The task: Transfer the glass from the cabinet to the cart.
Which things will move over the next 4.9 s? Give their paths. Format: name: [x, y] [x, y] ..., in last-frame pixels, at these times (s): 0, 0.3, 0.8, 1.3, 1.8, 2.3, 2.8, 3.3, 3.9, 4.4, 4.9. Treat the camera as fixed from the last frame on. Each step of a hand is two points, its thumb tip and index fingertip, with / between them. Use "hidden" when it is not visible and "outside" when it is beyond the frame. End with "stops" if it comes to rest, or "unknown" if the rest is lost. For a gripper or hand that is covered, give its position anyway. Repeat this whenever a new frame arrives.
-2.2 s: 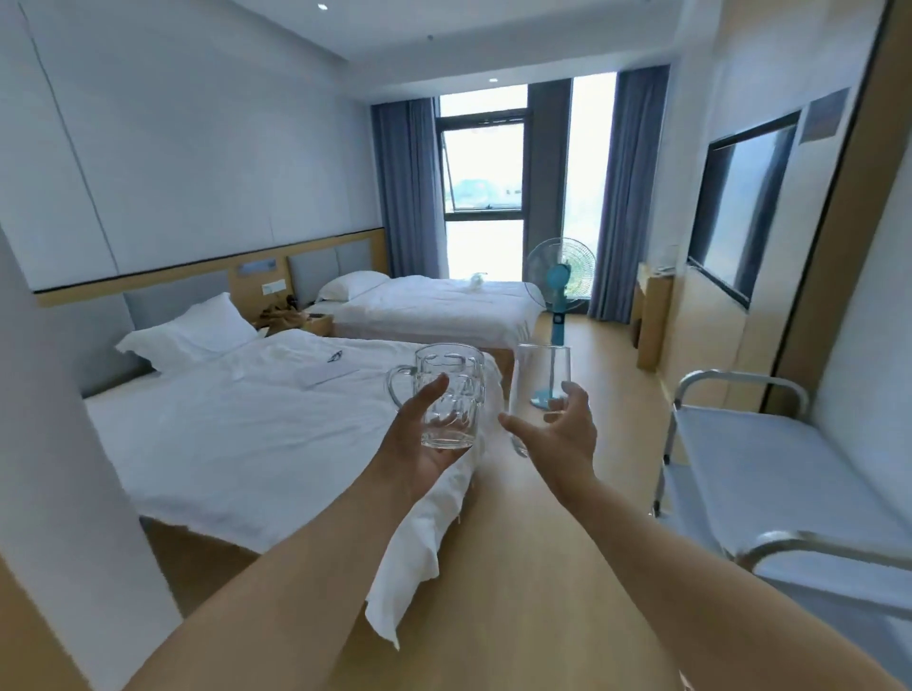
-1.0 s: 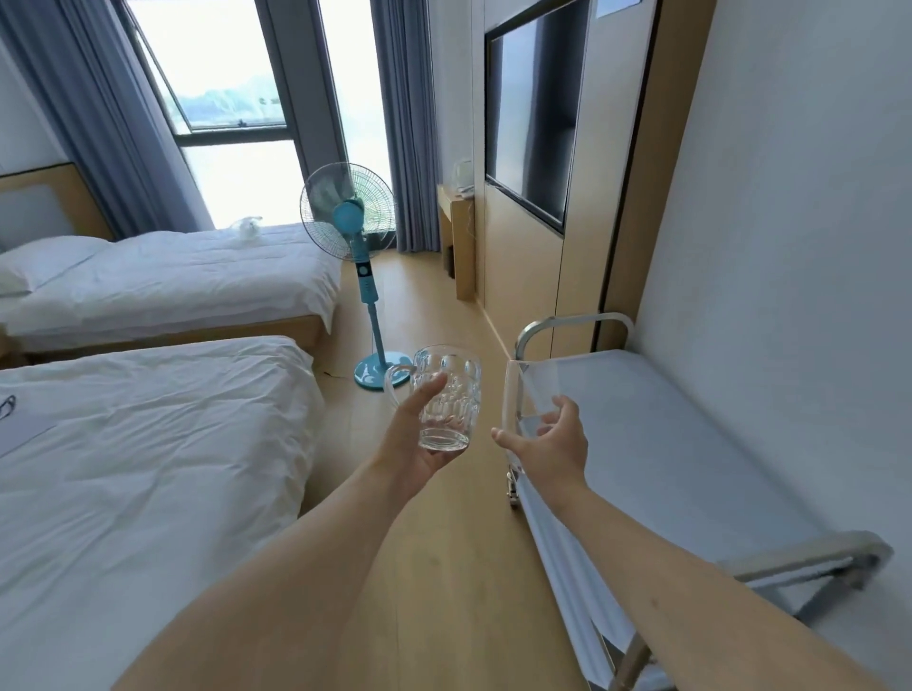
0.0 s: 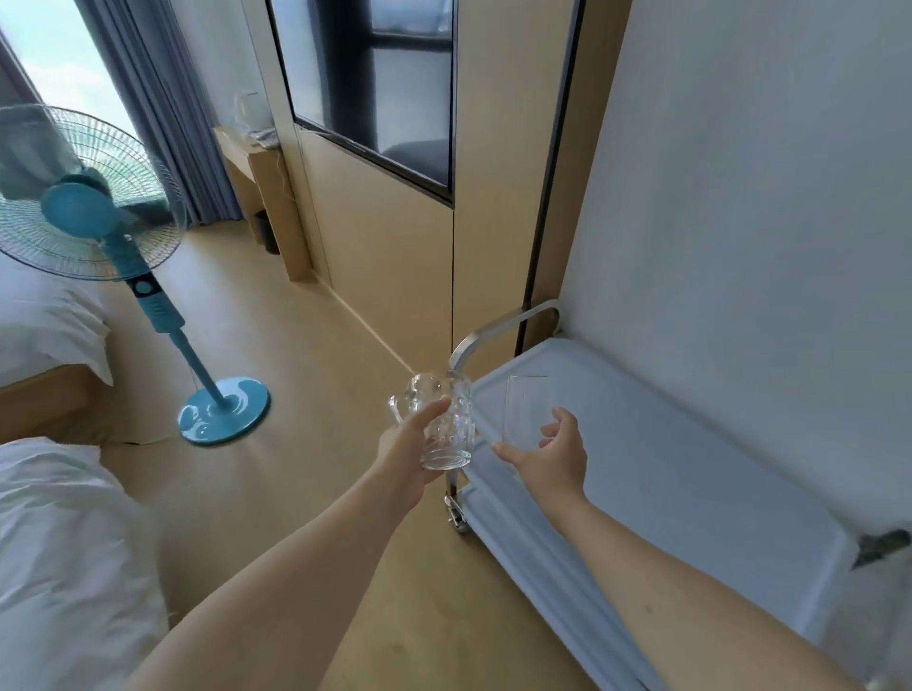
dimpled glass mug: [442, 422] [467, 414] [505, 370] [548, 366] [559, 365] [565, 373] [562, 379] [574, 358] [573, 341] stops
plain tall glass tumbler: [529, 420] [547, 423] [574, 386] [602, 383] [610, 384] [606, 390] [604, 392] [602, 389] [600, 395] [600, 399] [588, 383]
left hand: [455, 406]/[442, 416] [475, 393]/[459, 408] [522, 352]/[500, 363] [565, 343]/[542, 353] [574, 355]/[545, 343] [571, 374]/[550, 346] [549, 382]/[559, 343] [582, 359]/[567, 325] [591, 342]/[561, 316] [584, 348]/[558, 315] [553, 350]/[555, 321]
right hand: [493, 439]/[552, 408] [510, 435]/[569, 416] [539, 397]/[589, 388] [569, 390]/[613, 387] [573, 389]/[616, 386] [572, 395]/[613, 387] [571, 397]/[613, 387] [571, 398]/[613, 377] [570, 405]/[610, 381] [569, 402]/[611, 395] [552, 385]/[600, 385]

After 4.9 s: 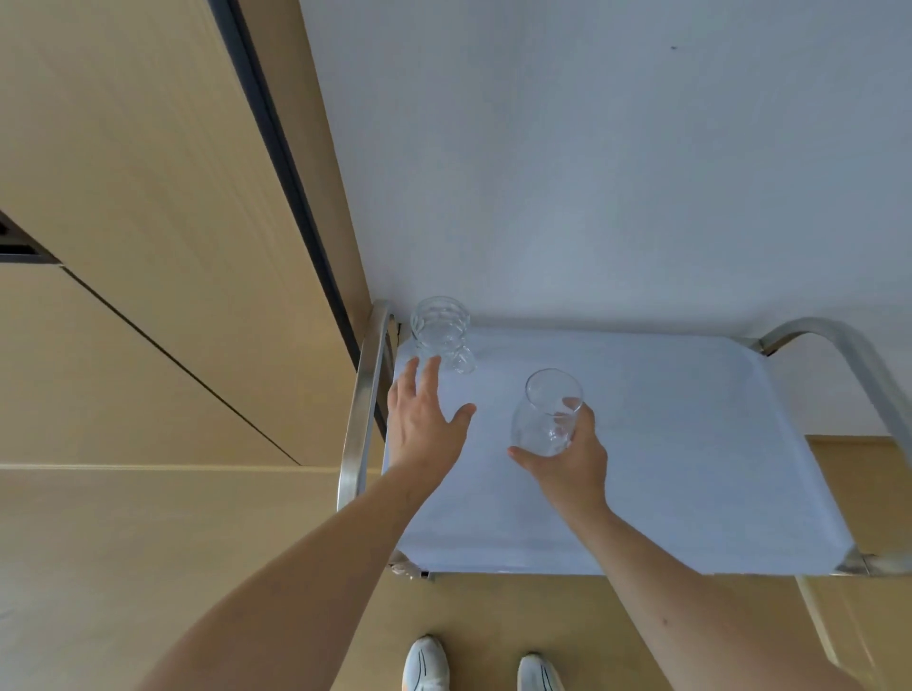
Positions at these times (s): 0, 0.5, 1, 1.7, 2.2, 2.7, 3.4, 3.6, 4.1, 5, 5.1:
plain tall glass tumbler: [546, 413] [597, 518] outside [499, 609] [484, 543] [480, 510] [447, 445] [439, 429] [428, 408] [435, 442] hidden
left hand: [468, 402]/[432, 354] [502, 516]/[463, 459] outside/[454, 634] [456, 612]/[431, 574] [447, 546]/[431, 521] [445, 505]/[435, 491] [444, 505]/[435, 496] [444, 507]/[435, 500] [443, 508]/[435, 510] [437, 510]/[433, 501] [441, 521]/[434, 506]
right hand: [507, 450]/[559, 404] [544, 545]/[601, 475] outside/[594, 648] [472, 627]/[506, 560] [462, 553]/[499, 500] [458, 521]/[486, 481] [428, 456]/[456, 423] [421, 441]/[449, 408] [411, 419]/[441, 389] [463, 487]/[474, 464] [474, 508]/[485, 486]

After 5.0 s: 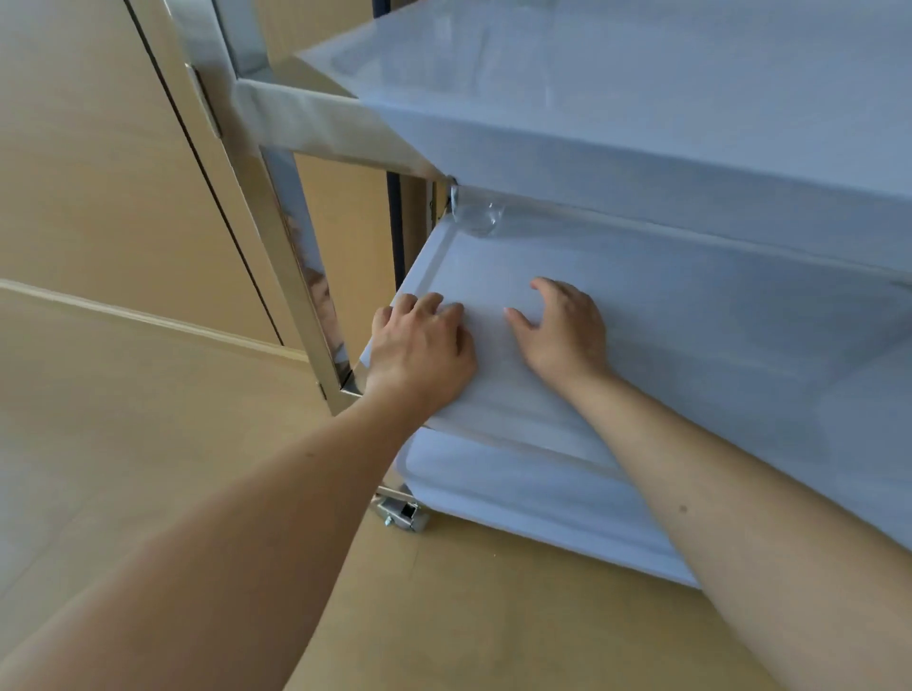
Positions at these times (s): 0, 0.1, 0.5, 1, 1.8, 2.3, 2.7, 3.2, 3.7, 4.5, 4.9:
left hand: [455, 325]/[451, 324] [460, 339]/[452, 322] [578, 433]/[547, 382] unknown
right hand: [509, 311]/[536, 288] [524, 344]/[549, 322] [698, 474]/[716, 432] unknown

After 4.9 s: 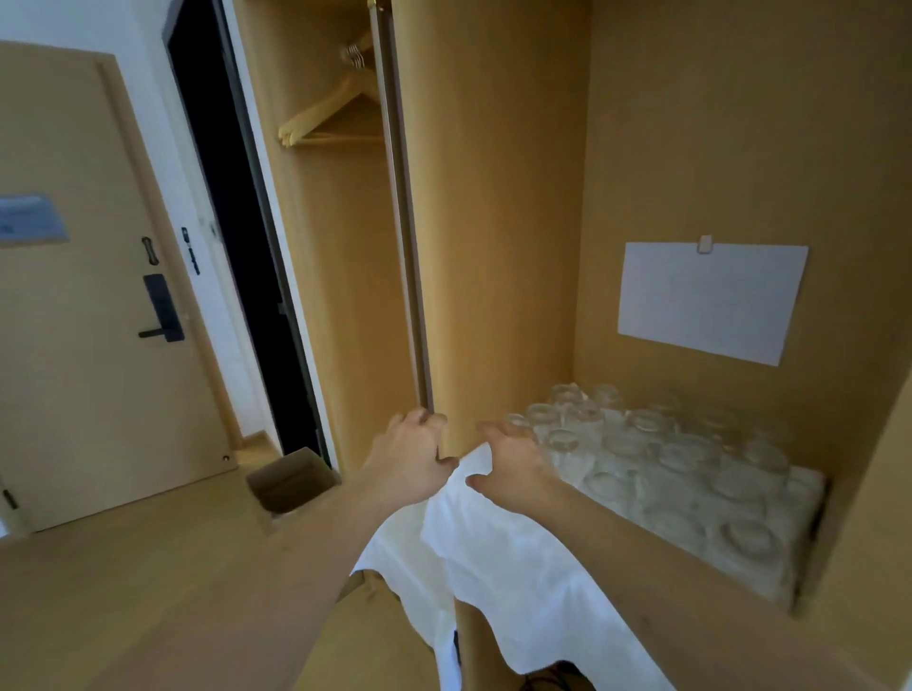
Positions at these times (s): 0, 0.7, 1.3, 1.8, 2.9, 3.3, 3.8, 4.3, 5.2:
dimpled glass mug: hidden hidden [646, 399] [646, 399] [671, 421] [673, 407] [650, 364] [614, 322] [565, 357]
dimpled glass mug: hidden hidden [689, 412] [689, 412] [708, 430] [711, 422] [702, 379] [681, 350] [619, 462]
left hand: [456, 455]/[442, 415] [506, 390]/[506, 364] [561, 403]/[572, 378] [621, 395]/[628, 379] [667, 420]/[693, 413] [669, 414]/[692, 397] [655, 364]/[678, 342] [621, 312]/[619, 285] [538, 328]/[557, 345]
right hand: [468, 473]/[479, 422] [511, 412]/[534, 391] [568, 422]/[601, 399] [636, 411]/[672, 389] [689, 442]/[702, 419] [687, 436]/[704, 406] [679, 384]/[702, 346] [658, 338]/[736, 325] [589, 459]/[643, 485]

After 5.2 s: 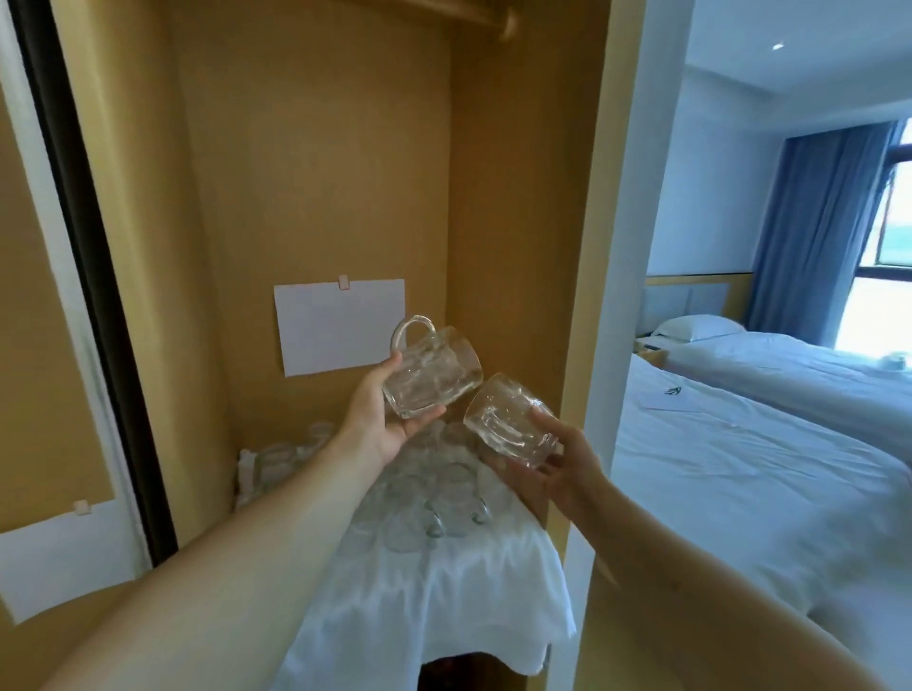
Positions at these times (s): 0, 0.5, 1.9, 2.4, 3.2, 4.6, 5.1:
dimpled glass mug: [432, 373] [641, 429] outside outside outside outside outside
dimpled glass mug: [512, 420] [774, 476] outside outside outside outside outside
left hand: [413, 356]/[412, 369] [640, 402]/[639, 417] outside outside outside outside outside
right hand: [523, 421]/[522, 426] [795, 483]/[761, 471] outside outside outside outside outside

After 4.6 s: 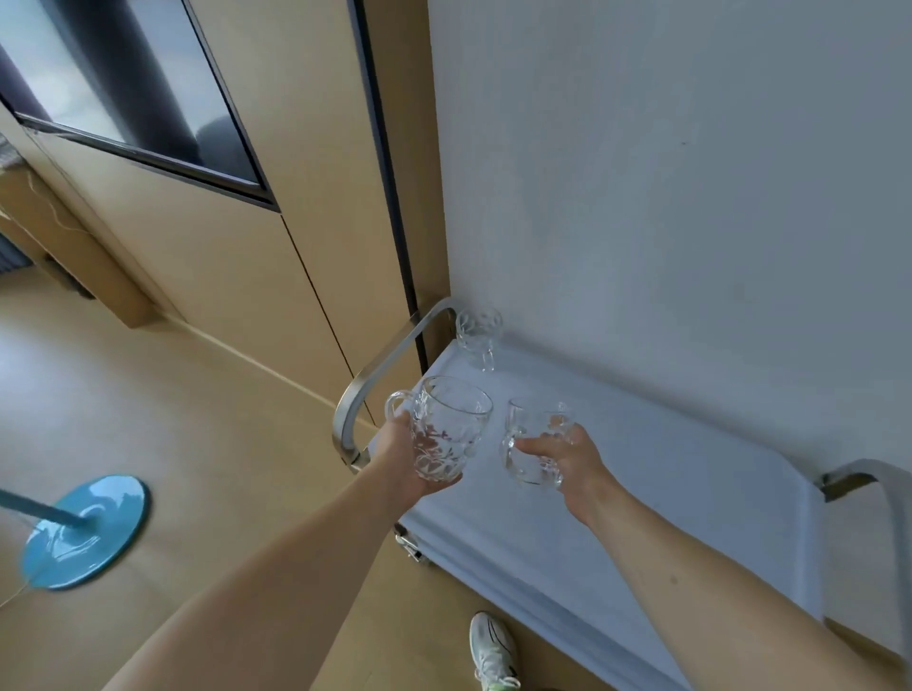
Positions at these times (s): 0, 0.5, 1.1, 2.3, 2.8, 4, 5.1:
dimpled glass mug: [449, 426] [455, 412] [457, 402] [463, 402] [493, 383] [569, 370] [566, 364]
dimpled glass mug: [539, 440] [534, 394] [524, 363] [519, 338] [520, 337] [520, 337] [528, 344]
left hand: [410, 411]/[435, 427] [422, 393]/[449, 413] [426, 388]/[455, 396] [433, 383]/[456, 398] [466, 358]/[478, 376] [503, 396]/[491, 363] [531, 364]/[524, 320]
right hand: [514, 447]/[527, 427] [514, 412]/[544, 388] [514, 403]/[540, 358] [505, 366]/[548, 326] [544, 353]/[541, 385] [550, 381]/[574, 348] [562, 390]/[573, 337]

